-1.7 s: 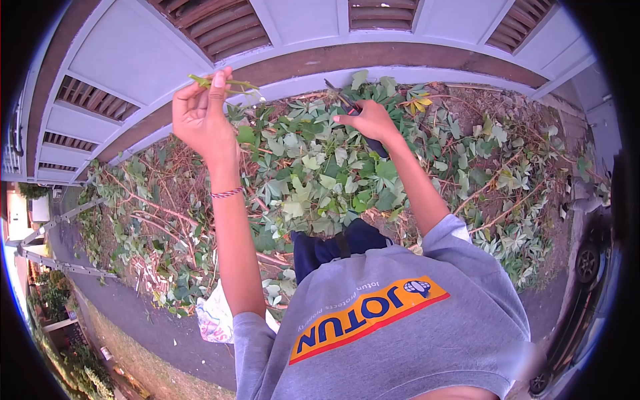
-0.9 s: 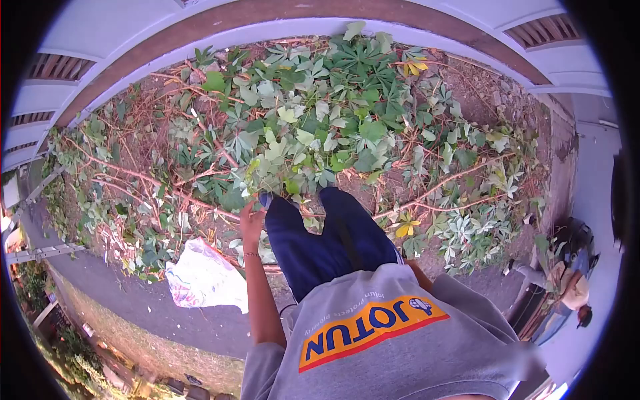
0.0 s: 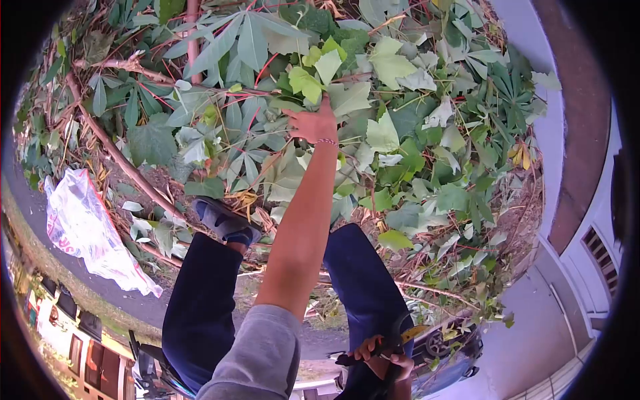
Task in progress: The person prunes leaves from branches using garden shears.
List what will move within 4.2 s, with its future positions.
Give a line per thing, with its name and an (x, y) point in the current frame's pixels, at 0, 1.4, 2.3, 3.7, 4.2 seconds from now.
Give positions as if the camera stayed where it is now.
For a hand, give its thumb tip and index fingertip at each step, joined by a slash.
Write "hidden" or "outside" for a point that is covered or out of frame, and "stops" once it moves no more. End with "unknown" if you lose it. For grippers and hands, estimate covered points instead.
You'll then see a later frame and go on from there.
black garden shears: (372, 354) (394, 354) (388, 367) outside outside
left hand: (329, 98)/(283, 108) (473, 99)/(447, 76) (285, 141)/(276, 141) unknown
right hand: (400, 354)/(378, 341) (412, 354)/(393, 344) (403, 358)/(389, 355) outside outside

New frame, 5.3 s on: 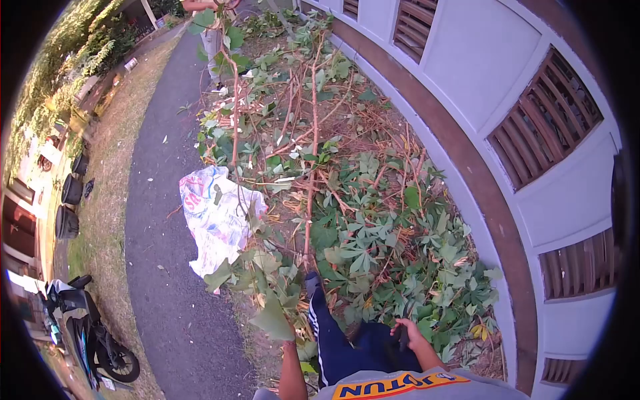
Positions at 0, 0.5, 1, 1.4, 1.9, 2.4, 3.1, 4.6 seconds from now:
black garden shears: (401, 335) (375, 319) (300, 323) (286, 309) (308, 299) (273, 306) (299, 346) (276, 372)
long vine branch with broad leaves: (264, 268) (295, 364) (275, 379) (280, 381) (280, 379) (273, 386) outside outside
left hand: (287, 315)/(281, 313) (322, 391)/(318, 389) outside outside outside outside outside outside
right hand: (399, 319)/(397, 325) (362, 324)/(367, 320) (296, 327)/(304, 328) (283, 316)/(288, 316) (306, 305)/(312, 305) (275, 317)/(282, 310) (300, 355)/(304, 348) (266, 380)/(279, 378)

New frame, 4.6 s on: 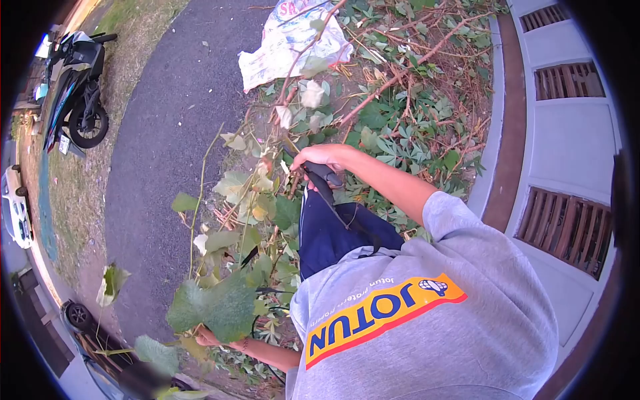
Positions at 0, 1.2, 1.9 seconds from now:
black garden shears: (310, 168) (305, 148) (394, 112)
left hand: (197, 316)/(204, 314) (181, 306)/(179, 301) (175, 320)/(178, 316)
right hand: (293, 169)/(305, 177) (292, 145)/(296, 153) (378, 114)/(381, 118)

